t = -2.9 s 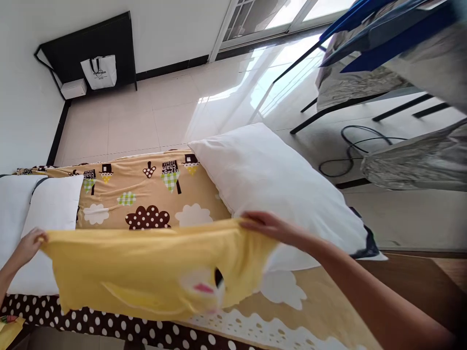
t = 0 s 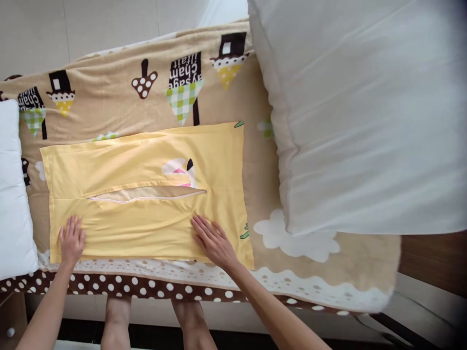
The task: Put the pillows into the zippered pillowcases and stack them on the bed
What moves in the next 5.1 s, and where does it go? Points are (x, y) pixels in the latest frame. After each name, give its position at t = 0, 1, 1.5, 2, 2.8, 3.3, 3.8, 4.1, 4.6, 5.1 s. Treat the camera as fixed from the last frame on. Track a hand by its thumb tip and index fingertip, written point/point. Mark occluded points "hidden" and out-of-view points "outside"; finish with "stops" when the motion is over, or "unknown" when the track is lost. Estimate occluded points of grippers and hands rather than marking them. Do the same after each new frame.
right hand: (194, 234)/(187, 220) (229, 129)/(232, 118) (154, 147)/(150, 134) (196, 143)/(201, 127) (157, 171)/(156, 157) (149, 210)/(146, 195) (220, 244)/(224, 228) (161, 230)/(163, 213) (168, 223)/(169, 210) (145, 192)/(138, 187)

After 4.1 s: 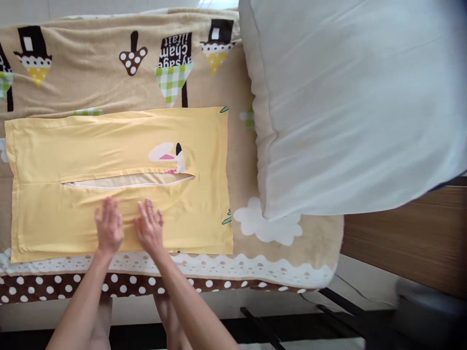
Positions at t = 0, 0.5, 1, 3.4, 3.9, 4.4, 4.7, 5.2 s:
yellow zippered pillowcase: (123, 183) (123, 183) (127, 182) (95, 185) (95, 185) (95, 185) (95, 185) (106, 187)
white pillow with dark trim: (354, 107) (354, 107) (354, 107) (289, 149) outside (340, 237) (351, 239) (362, 212)
left hand: (109, 217)/(101, 200) (90, 224)/(93, 211) (123, 199)/(125, 201) (226, 237)/(192, 208) (246, 278)/(218, 231) (160, 212)/(155, 209) (164, 208)/(160, 206) (124, 213)/(128, 192)
right hand: (143, 218)/(146, 200) (151, 210)/(152, 196) (128, 177)/(120, 171) (270, 254)/(248, 234) unknown

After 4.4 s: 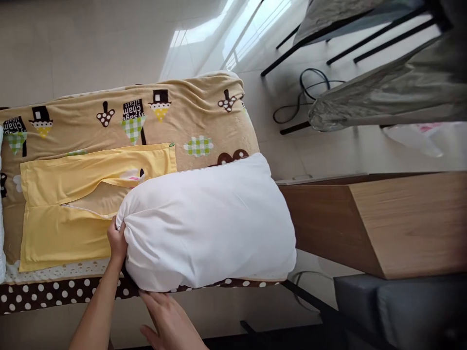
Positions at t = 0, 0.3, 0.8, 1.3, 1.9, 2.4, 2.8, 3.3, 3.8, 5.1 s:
yellow zippered pillowcase: (84, 204) (84, 204) (94, 205) (83, 197) (70, 188) (70, 187) (71, 187) (79, 179) (83, 188) hidden
white pillow with dark trim: (208, 224) (202, 222) (205, 209) (148, 215) (144, 215) (141, 214) (136, 211) (149, 215) (138, 209) (153, 220)
left hand: (126, 219)/(126, 218) (127, 215)/(127, 215) (108, 223)/(110, 208) unknown
right hand: (138, 319)/(127, 282) (141, 229)/(117, 210) (169, 205)/(159, 205) (81, 210)/(80, 212) (84, 215)/(84, 218) (70, 217)/(72, 218) (88, 196)/(88, 177) (94, 205)/(88, 197) (86, 229)/(87, 206) (88, 221)/(76, 218)

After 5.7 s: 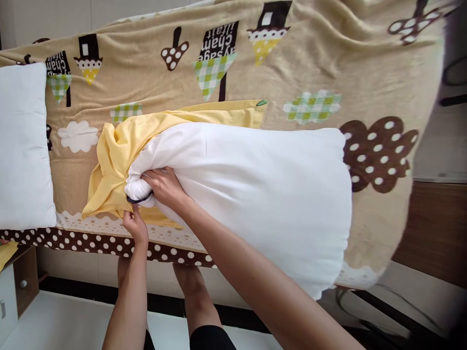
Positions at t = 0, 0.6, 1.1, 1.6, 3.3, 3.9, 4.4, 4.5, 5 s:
yellow zippered pillowcase: (123, 157) (124, 158) (118, 162) (114, 165) (120, 167) (140, 142) (144, 144) (146, 144) (145, 170)
white pillow with dark trim: (248, 194) (254, 201) (254, 197) (253, 201) (237, 192) (236, 201) (239, 188) (235, 187) (240, 183)
left hand: (135, 203)/(136, 216) (149, 215)/(146, 229) (93, 213)/(89, 215) (129, 213)/(130, 216) (138, 225)/(136, 222) (139, 157)/(142, 152) (143, 162)/(150, 149) (136, 163)/(141, 146) (176, 165)/(187, 148)
right hand: (149, 182)/(141, 181) (134, 190)/(132, 190) (139, 199)/(127, 195) (135, 195)/(123, 193) (131, 201)/(129, 203) (165, 173)/(169, 161) (146, 159)/(142, 154) (154, 170)/(153, 152) (144, 168)/(139, 161)

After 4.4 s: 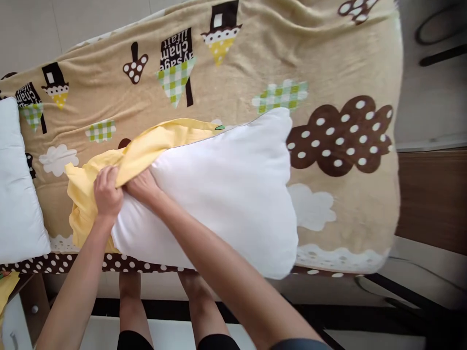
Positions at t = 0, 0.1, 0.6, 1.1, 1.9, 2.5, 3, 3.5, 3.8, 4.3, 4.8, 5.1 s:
yellow zippered pillowcase: (117, 167) (121, 165) (118, 194) (115, 183) (118, 206) (125, 216) (128, 207) (124, 223) (127, 222) (128, 264) (125, 326) (117, 322)
white pillow with dark trim: (212, 199) (206, 199) (214, 193) (206, 203) (198, 204) (195, 210) (190, 205) (191, 210) (189, 213) (203, 244) (225, 277) (218, 290)
left hand: (118, 185)/(124, 171) (114, 185)/(116, 167) (147, 186)/(155, 166) (77, 180)/(75, 179) (62, 200)/(73, 195) (39, 208)/(54, 199) (88, 206)/(84, 207) unknown
right hand: (121, 181)/(119, 175) (129, 191)/(127, 172) (122, 189)/(118, 181) (146, 207)/(143, 187) (116, 167)/(116, 167) (138, 159)/(149, 166) (147, 147)/(159, 159) (141, 160)/(158, 170) (139, 176)/(148, 182) (136, 334)/(117, 319) (116, 307)/(150, 318) (109, 303)/(148, 320)

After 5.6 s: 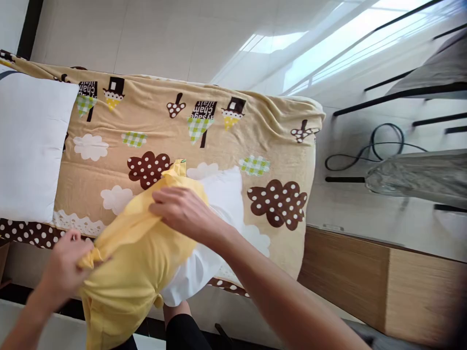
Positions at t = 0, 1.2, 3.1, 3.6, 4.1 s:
yellow zippered pillowcase: (139, 253) (87, 190) (126, 174) stops
white pillow with dark trim: (204, 238) (173, 207) (185, 201) (189, 206) (147, 212)
left hand: (99, 252)/(86, 265) (112, 226)/(114, 225) (238, 167)/(227, 146) (184, 233)/(209, 196) (138, 208)/(141, 203)
right hand: (156, 204)/(156, 215) (127, 214)/(111, 211) (223, 228)/(210, 221) (188, 225)/(185, 210) (190, 228)/(179, 218)

